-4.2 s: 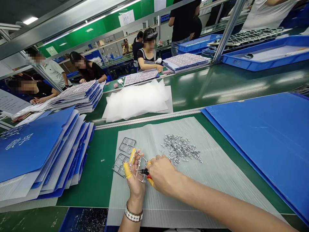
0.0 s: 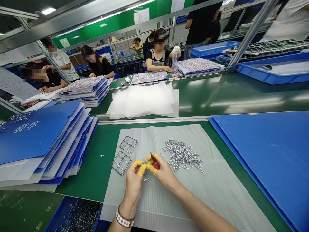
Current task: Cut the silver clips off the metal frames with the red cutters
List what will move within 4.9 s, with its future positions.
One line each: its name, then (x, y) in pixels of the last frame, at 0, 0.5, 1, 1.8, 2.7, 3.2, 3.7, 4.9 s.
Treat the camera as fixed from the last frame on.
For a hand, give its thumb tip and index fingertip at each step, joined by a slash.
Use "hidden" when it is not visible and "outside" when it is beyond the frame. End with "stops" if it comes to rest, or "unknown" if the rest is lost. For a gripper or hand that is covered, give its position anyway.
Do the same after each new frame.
red-handled cutters: (154, 162) (159, 161) (164, 169) (165, 172) (167, 170) (167, 169) (168, 167) (146, 186)
small silver clip: (145, 162) (151, 165) (151, 166) (153, 170) (153, 168) (152, 168) (155, 164) hidden
left hand: (146, 164)/(144, 163) (153, 167)/(152, 167) (151, 167)/(150, 166) (152, 170)/(153, 170) (153, 168)/(151, 167) (153, 168)/(151, 168) (156, 165)/(154, 164) (136, 169)/(137, 164)
right hand: (147, 164)/(148, 160) (152, 163)/(153, 162) (169, 172)/(168, 173) (171, 174)/(168, 173) (171, 172)/(171, 174) (171, 173)/(173, 175) (165, 170)/(165, 170) (152, 184)/(151, 182)

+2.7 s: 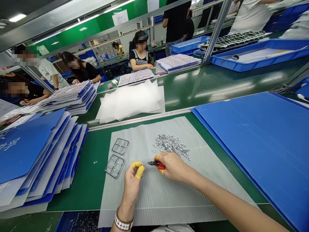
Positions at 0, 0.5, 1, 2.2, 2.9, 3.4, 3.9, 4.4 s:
red-handled cutters: (157, 164) (158, 164) (158, 162) (140, 184) (144, 168) (144, 164) (148, 162) (151, 160)
left hand: (143, 165)/(143, 165) (143, 165)/(143, 165) (146, 162)/(145, 161) (129, 169)/(130, 164) (129, 175)/(127, 169) (135, 165)/(132, 159) (136, 165)/(130, 155) (141, 161)/(135, 151)
right hand: (161, 166)/(161, 168) (161, 167)/(163, 168) (155, 165)/(155, 165) (146, 181)/(145, 179) (141, 173)/(137, 169) (135, 169)/(139, 164) (139, 165)/(142, 160) (143, 163)/(145, 158)

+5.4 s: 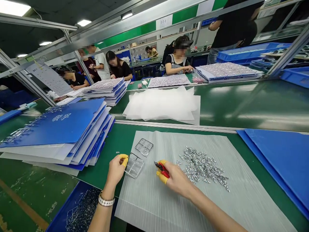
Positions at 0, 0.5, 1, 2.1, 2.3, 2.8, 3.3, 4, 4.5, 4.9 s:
red-handled cutters: (162, 169) (163, 174) (168, 186) (153, 174) (155, 174) (159, 166) (163, 170) (161, 170) (161, 170) (156, 176)
silver metal frame: (134, 166) (149, 163) (147, 169) (148, 171) (149, 172) (152, 173) (149, 169) stops
left hand: (127, 159)/(128, 157) (138, 161)/(138, 153) (138, 158)/(146, 152) (139, 162)/(150, 157) (140, 162)/(151, 157) (142, 162)/(154, 157) (136, 158)/(149, 154) (139, 160)/(151, 154) (137, 159)/(150, 154) (136, 160)/(148, 153)
right hand: (159, 171)/(161, 173) (162, 172)/(159, 173) (163, 182)/(160, 171) (156, 176)/(158, 172) (158, 175)/(160, 172) (159, 168)/(164, 166) (165, 170)/(169, 168) (166, 173)/(167, 168) (165, 172)/(167, 169) (160, 178)/(162, 174)

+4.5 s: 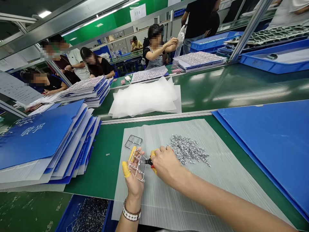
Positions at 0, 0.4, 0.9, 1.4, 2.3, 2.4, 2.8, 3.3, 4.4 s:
red-handled cutters: (151, 163) (146, 170) (146, 170) (154, 161) (146, 168) (145, 168) (144, 169) (148, 166) (151, 165)
left hand: (124, 159)/(137, 150) (123, 159)/(136, 150) (124, 160)/(137, 150) (127, 162)/(124, 149) (132, 156)/(141, 150) (129, 156)/(141, 150) (126, 160)/(141, 152) (125, 160)/(141, 152) (122, 158)/(139, 150)
right hand: (154, 164)/(156, 161) (150, 171)/(152, 167) (152, 172)/(152, 167) (148, 164)/(149, 163) (147, 170)/(151, 166) (145, 171)/(149, 166) (145, 171)/(148, 166) (148, 169)/(152, 163) (152, 168)/(156, 164)

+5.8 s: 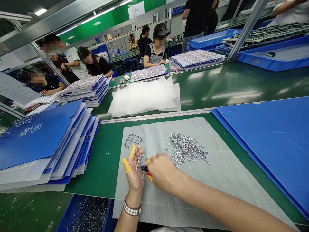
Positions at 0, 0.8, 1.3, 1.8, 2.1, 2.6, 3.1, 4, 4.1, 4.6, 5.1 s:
red-handled cutters: (145, 169) (153, 158) (145, 155) (149, 172) (149, 172) (171, 151) (175, 151) (165, 152) stops
small silver clip: hidden hidden hidden hidden hidden hidden (148, 161) (154, 152) (154, 152) (155, 153) (158, 155)
right hand: (150, 173)/(152, 167) (157, 161)/(156, 161) (149, 157)/(148, 156) (155, 169)/(150, 169) (154, 168)/(151, 169) (162, 153)/(164, 151) (165, 151)/(167, 148) (156, 152)/(158, 149) (155, 152)/(157, 149) (155, 153)/(157, 150) (158, 152)/(160, 154)

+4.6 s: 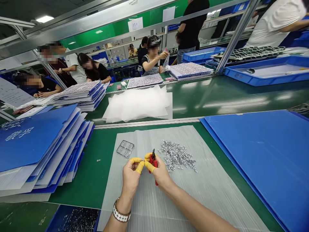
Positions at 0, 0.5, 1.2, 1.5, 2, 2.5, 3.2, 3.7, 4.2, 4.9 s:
red-handled cutters: (154, 160) (154, 161) (158, 162) (157, 162) (158, 162) (159, 163) (165, 170) (165, 171) (171, 167) (139, 168)
small silver clip: (144, 160) (147, 162) (151, 164) (152, 165) (152, 165) (153, 165) (155, 168) (156, 170) (157, 168) hidden
left hand: (144, 162)/(142, 160) (148, 165)/(148, 164) (151, 165)/(149, 164) (151, 167)/(152, 167) (152, 165)/(151, 165) (155, 167)/(153, 166) (153, 168)/(154, 169) (153, 171)/(155, 171) (156, 168)/(156, 168) (132, 178)/(135, 177)
right hand: (144, 161)/(146, 157) (147, 159)/(149, 161) (152, 164)/(152, 163) (152, 165)/(152, 162) (153, 166)/(152, 162) (153, 165)/(154, 163) (171, 172)/(169, 170) (168, 172)/(167, 170) (174, 168)/(172, 166) (143, 170)/(140, 169)

